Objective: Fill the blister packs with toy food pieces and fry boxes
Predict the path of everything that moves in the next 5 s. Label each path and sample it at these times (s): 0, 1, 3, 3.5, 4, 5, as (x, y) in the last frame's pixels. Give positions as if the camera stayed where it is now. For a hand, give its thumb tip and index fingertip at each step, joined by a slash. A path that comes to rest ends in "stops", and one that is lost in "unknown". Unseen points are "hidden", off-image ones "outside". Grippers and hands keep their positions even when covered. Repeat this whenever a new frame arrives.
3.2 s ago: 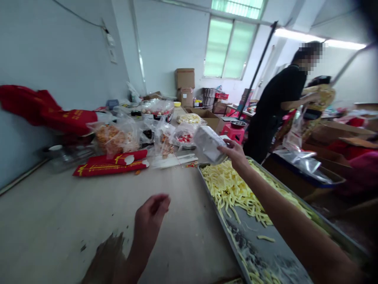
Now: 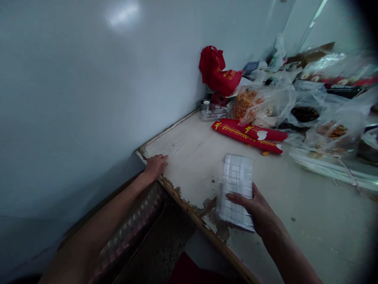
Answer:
stack of clear blister packs: (237, 192) (249, 185) hidden (352, 252) (362, 267) outside
clear plastic blister pack: hidden (199, 166) (186, 171) stops
clear plastic blister pack: hidden hidden (245, 205) (209, 193) (213, 194) (214, 194)
left hand: (165, 163)/(167, 157) (200, 151)/(191, 158) (255, 193)/(245, 171) (211, 187)/(222, 180) (232, 190)/(235, 181) (338, 267)/(317, 248)
right hand: (229, 193)/(235, 180) (243, 186)/(242, 180) unknown

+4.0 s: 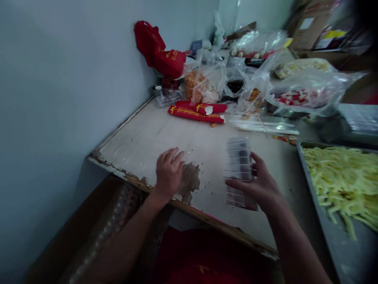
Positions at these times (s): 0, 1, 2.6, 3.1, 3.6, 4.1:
stack of clear blister packs: (261, 181) (267, 196) outside outside (318, 162) (278, 131)
clear plastic blister pack: hidden hidden (266, 195) (255, 201) (259, 203) (259, 203)
left hand: (184, 163)/(187, 155) (242, 185)/(235, 180) (272, 173)/(251, 160) (265, 224)/(278, 205) (298, 163)/(290, 164) (231, 119)/(225, 124)

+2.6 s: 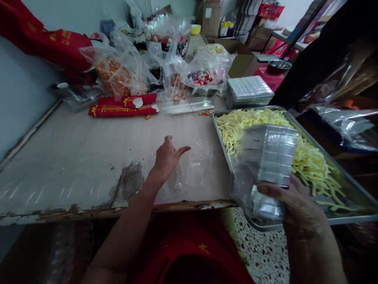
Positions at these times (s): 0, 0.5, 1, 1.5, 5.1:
stack of clear blister packs: (267, 170) (254, 165) (214, 128) (194, 110) (90, 118)
clear plastic blister pack: (195, 166) (191, 174) (192, 175) (192, 175) hidden
left hand: (193, 147)/(180, 142) (200, 188)/(205, 169) (197, 133)/(197, 136) (151, 109)/(148, 115) (60, 107)/(71, 109)
right hand: (258, 183)/(259, 158) (241, 181)/(247, 156) unknown

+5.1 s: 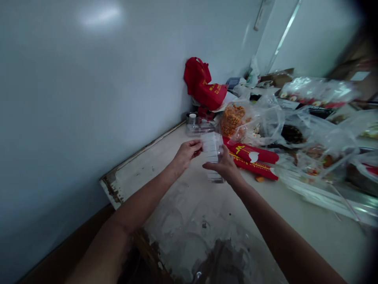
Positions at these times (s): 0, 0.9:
stack of clear blister packs: (213, 155) (253, 164)
left hand: (206, 142)/(207, 145) (186, 136)/(183, 136)
right hand: (204, 165)/(222, 144) (243, 170)/(244, 161)

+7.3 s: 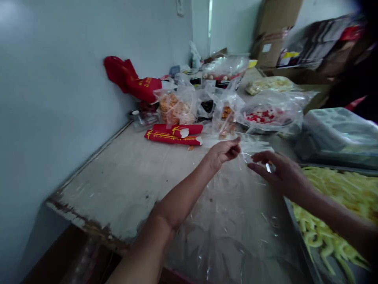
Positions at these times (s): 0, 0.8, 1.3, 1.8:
clear plastic blister pack: (251, 162) (250, 177) (240, 178) (233, 178)
left hand: (244, 137)/(236, 144) (210, 171)/(212, 161) (197, 167)/(195, 157) (172, 163)/(170, 152)
right hand: (255, 163)/(257, 159) (255, 190)/(251, 186) (226, 196)/(225, 190) (223, 194)/(220, 193)

